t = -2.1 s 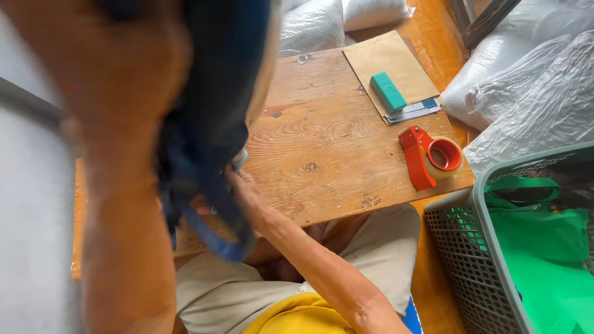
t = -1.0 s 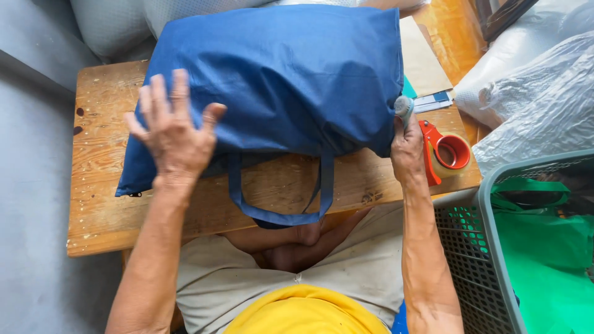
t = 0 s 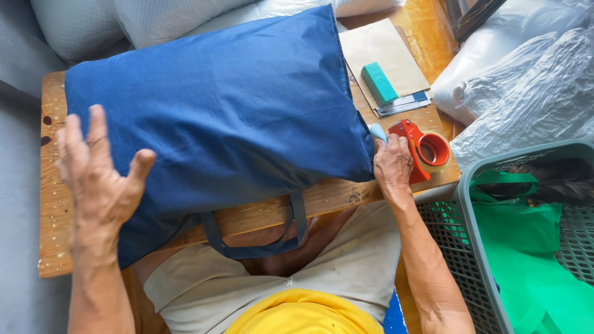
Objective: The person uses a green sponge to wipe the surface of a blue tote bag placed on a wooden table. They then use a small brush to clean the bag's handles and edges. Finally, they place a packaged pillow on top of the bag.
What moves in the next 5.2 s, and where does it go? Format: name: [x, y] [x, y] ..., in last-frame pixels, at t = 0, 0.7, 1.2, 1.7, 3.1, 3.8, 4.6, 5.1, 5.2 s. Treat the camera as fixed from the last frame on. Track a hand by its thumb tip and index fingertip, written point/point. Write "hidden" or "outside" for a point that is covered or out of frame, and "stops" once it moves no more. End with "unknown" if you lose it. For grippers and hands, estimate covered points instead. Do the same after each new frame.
green rectangular sponge brush: [379, 83] [379, 83] [361, 73] outside [175, 17] [167, 50] [205, 53] [341, 26] [313, 3]
small light blue brush: [380, 136] [399, 69] [392, 75] stops
left hand: [155, 159]/[101, 108] [250, 169]/[211, 111] [239, 139]/[207, 91] [256, 152]/[215, 99] [254, 157]/[218, 110] [253, 155]/[216, 108] [249, 149]/[201, 101] [219, 116]/[181, 67] [208, 108]/[171, 61]
right hand: [379, 142]/[388, 141] [406, 83]/[400, 77] [361, 95]/[374, 73] [361, 21]/[369, 14] [228, 63]/[221, 38] [227, 98]/[212, 69] [250, 99]/[239, 69] [350, 47]/[365, 28] [326, 40]/[341, 8]

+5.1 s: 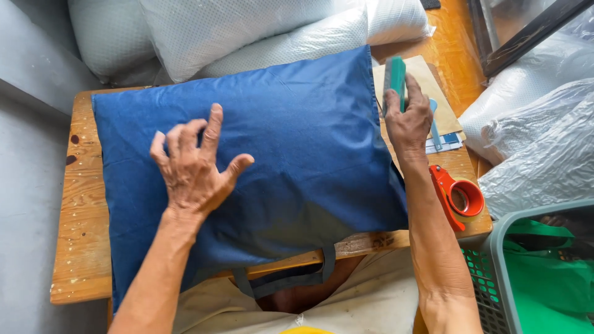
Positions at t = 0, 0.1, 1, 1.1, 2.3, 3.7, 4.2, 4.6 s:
green rectangular sponge brush: [394, 85] [373, 71] [220, 90] [249, 73] [365, 111] [302, 140] [370, 134] [393, 137]
left hand: [253, 161]/[218, 109] [242, 151]/[208, 101] [242, 157]/[201, 109] [242, 157]/[201, 109] [238, 149]/[203, 106] [265, 204]/[223, 124] [263, 211]/[224, 136] [261, 211]/[222, 134]
right hand: [388, 90]/[405, 72] [366, 84]/[386, 55] [230, 110]/[217, 83] [257, 90]/[251, 69] [364, 116]/[371, 108] [298, 163]/[313, 131] [363, 144]/[377, 124] [382, 145]/[402, 127]

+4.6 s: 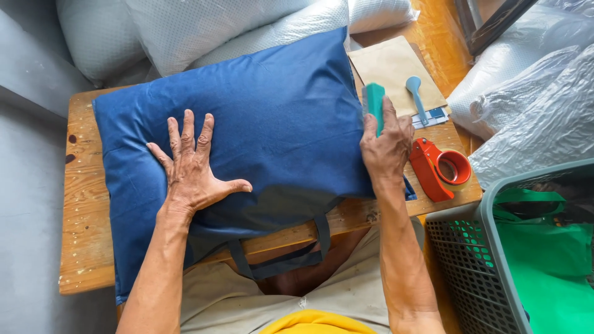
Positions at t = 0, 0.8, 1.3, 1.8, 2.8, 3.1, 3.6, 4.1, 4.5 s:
green rectangular sponge brush: [374, 109] [363, 129] [293, 149] [369, 128] [392, 143] [251, 208] [358, 174] [381, 159] [360, 107]
left hand: [252, 189]/[208, 116] [254, 193]/[212, 117] [215, 147]/[209, 112] [248, 172]/[210, 112] [243, 163]/[209, 110] [241, 164]/[207, 108] [253, 160]/[212, 101] [274, 185]/[246, 115] [274, 187]/[247, 116]
right hand: [364, 117]/[382, 98] [359, 138]/[369, 120] [290, 169]/[310, 135] [359, 142]/[375, 121] [376, 157]/[393, 131] [262, 219]/[248, 206] [342, 184]/[362, 165] [375, 165]/[392, 145] [367, 113]/[374, 92]

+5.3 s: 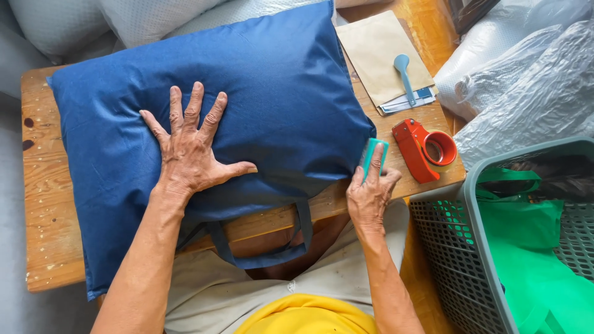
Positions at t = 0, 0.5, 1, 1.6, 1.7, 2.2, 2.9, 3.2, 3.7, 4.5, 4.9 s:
green rectangular sponge brush: [373, 161] [309, 182] [214, 148] [116, 96] [75, 119] [82, 126] [221, 105] [86, 151] [273, 136] [76, 176] [193, 166]
left hand: [253, 171]/[225, 94] [302, 194]/[297, 140] [225, 156]/[199, 114] [139, 102]/[95, 72] [92, 120]/[51, 102] [78, 131]/[72, 122] [228, 117]/[207, 83] [88, 153]/[85, 143] [276, 150]/[265, 121] [107, 177]/[50, 162] [209, 173]/[187, 151]
right hand: [360, 169]/[380, 148] [313, 197]/[338, 160] [253, 128]/[247, 87] [267, 90]/[265, 64] [266, 92]/[264, 65] [276, 95]/[324, 69] [299, 98]/[330, 79] stops

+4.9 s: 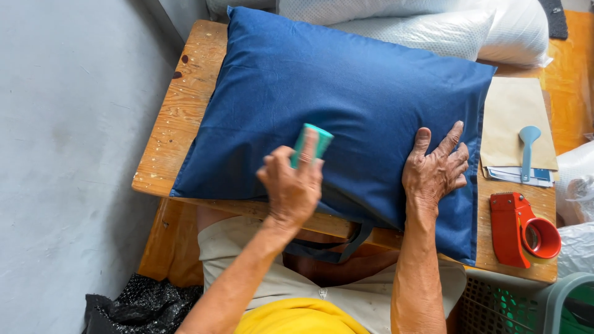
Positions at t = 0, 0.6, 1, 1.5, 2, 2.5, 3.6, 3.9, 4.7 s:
green rectangular sponge brush: [310, 148] [193, 143] [308, 173] [341, 205] [167, 184] [203, 171] [223, 57] [304, 23] [232, 39]
left hand: [318, 160]/[315, 134] [213, 147]/[182, 127] [311, 182]/[306, 163] [337, 209]/[334, 200] [191, 184]/[151, 184] [222, 176]/[190, 164] [228, 61]/[222, 54] [310, 33]/[294, 4] [228, 41]/[226, 45]

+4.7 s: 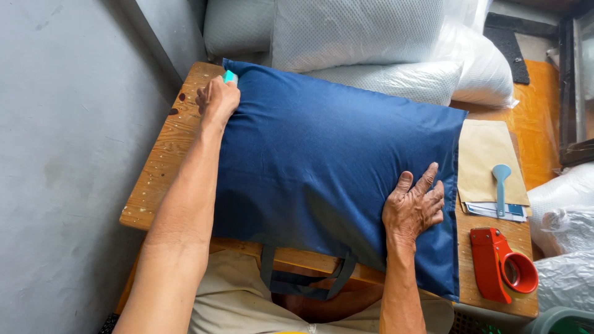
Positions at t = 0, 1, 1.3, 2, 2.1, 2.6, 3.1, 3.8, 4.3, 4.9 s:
green rectangular sponge brush: [229, 81] [234, 49] [234, 49] [233, 49] [232, 55] [206, 150] [204, 281] [348, 285] [489, 163] [471, 174]
left hand: [225, 83]/[223, 85] [240, 61]/[233, 55] [378, 82]/[370, 79] [229, 53]/[225, 41] [227, 60]/[224, 45] [203, 158]/[207, 135] [200, 287]/[208, 263] [288, 292]/[281, 267] [246, 260]/[236, 253] [245, 248]/[246, 243]
right hand: [411, 174]/[438, 164] [410, 177]/[438, 167] [412, 178]/[440, 168] [411, 178]/[438, 168] [411, 178]/[438, 168] [411, 179]/[437, 171] [414, 181]/[439, 171] [361, 292]/[354, 264] [480, 163]/[496, 160] [503, 191]/[522, 179]

